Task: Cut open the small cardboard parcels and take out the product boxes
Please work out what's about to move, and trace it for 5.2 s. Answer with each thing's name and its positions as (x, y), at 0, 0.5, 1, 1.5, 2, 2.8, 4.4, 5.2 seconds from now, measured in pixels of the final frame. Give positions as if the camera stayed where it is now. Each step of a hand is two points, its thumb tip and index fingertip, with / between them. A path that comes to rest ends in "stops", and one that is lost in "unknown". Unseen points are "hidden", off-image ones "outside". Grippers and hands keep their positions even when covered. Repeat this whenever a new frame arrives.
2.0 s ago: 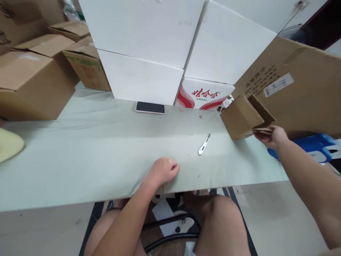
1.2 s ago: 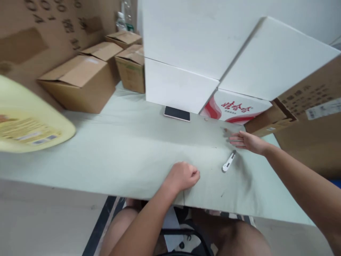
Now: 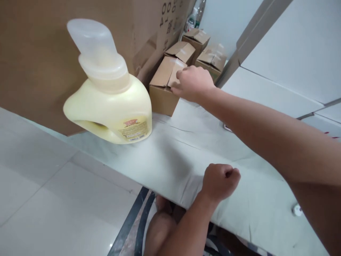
small brown cardboard parcel: (167, 87) (214, 135) (272, 196) (287, 205) (335, 226) outside (340, 231) outside
white utility knife: (297, 210) (297, 210) (297, 210) outside outside outside hidden (306, 199)
left hand: (235, 172)/(222, 180) (203, 165)/(203, 180) (317, 220)/(295, 187) (326, 234)/(300, 197) outside/(319, 217) outside/(318, 220) (332, 234)/(312, 224) outside/(329, 245)
right hand: (169, 89)/(179, 84) (264, 150)/(254, 144) (303, 208)/(298, 202) outside outside outside unknown

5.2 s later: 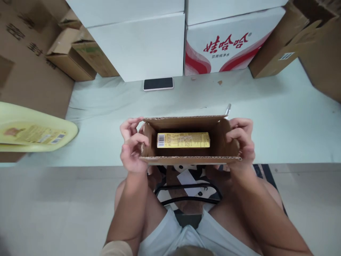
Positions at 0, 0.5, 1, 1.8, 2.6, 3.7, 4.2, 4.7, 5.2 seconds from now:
small brown cardboard parcel: (186, 140) (212, 141) (185, 128) (161, 117) (123, 111) stops
yellow snack box: (183, 140) (202, 140) (209, 145) hidden (199, 154) (275, 112) (273, 83) (270, 62) (262, 78)
left hand: (122, 146)/(148, 148) (197, 153)/(205, 138) (193, 147)/(202, 142) unknown
right hand: (251, 147)/(221, 146) (232, 173)/(235, 146) unknown

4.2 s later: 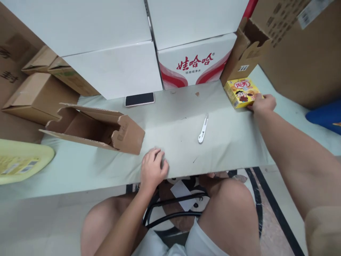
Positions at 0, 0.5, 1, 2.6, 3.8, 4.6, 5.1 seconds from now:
small brown cardboard parcel: (37, 100) (37, 100) (37, 100) (37, 100) (22, 115) (97, 156) (142, 151)
yellow snack box: (242, 93) (234, 77) (212, 98) hidden hidden hidden hidden
left hand: (163, 160)/(164, 154) (162, 160)/(163, 154) (165, 164)/(166, 159) (163, 163)/(165, 157) (142, 155)/(142, 158) (73, 154)/(72, 145) (111, 150)/(110, 141)
right hand: (257, 96)/(256, 98) (235, 88)/(231, 88) (109, 133)/(130, 129) unknown

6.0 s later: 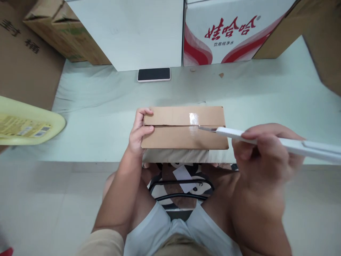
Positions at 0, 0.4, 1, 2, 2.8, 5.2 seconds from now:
small brown cardboard parcel: (184, 127) (180, 128) (182, 127) (183, 130) (206, 137) (281, 141)
white utility knife: (277, 143) (254, 140) (253, 135) (235, 119) stops
left hand: (153, 128)/(149, 114) (154, 128)/(149, 115) (154, 127)/(149, 115) (148, 123)/(141, 122) (126, 134)/(133, 131) (190, 135)/(187, 137)
right hand: (262, 136)/(247, 136) (228, 129)/(219, 133) (225, 125)/(216, 129) unknown

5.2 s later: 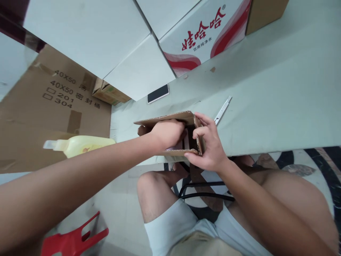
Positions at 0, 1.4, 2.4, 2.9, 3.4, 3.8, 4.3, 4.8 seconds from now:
small brown cardboard parcel: (173, 135) (172, 140) (172, 134) (171, 138) (167, 140) (166, 137) (176, 132) (155, 118)
pink product box: (178, 142) (176, 136) (171, 134) (157, 135) (159, 135) (160, 135) (127, 128) (102, 165)
left hand: (181, 135)/(180, 138) (170, 151)/(182, 151) (149, 135)/(154, 140) (159, 130)/(145, 135) unknown
right hand: (185, 151)/(193, 140) (180, 158)/(189, 141) (178, 152)/(191, 140) (178, 155)/(187, 144) (180, 162)/(180, 147) (184, 158)/(180, 148) (181, 151)/(180, 139) (163, 139)/(166, 120)

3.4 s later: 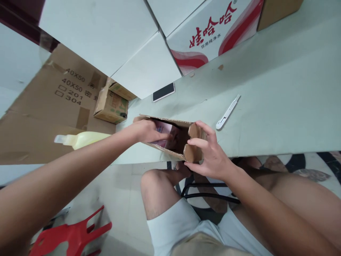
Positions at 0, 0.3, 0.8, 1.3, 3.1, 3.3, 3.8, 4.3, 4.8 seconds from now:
small brown cardboard parcel: (172, 138) (170, 135) (181, 130) (160, 116) (126, 114) stops
pink product box: (163, 132) (164, 132) (131, 124) (105, 161) (6, 116) (63, 105) (294, 72) (274, 34) (260, 5)
right hand: (185, 160)/(185, 144) (189, 156)/(186, 145) (186, 149)/(186, 136) (168, 136)/(172, 117) unknown

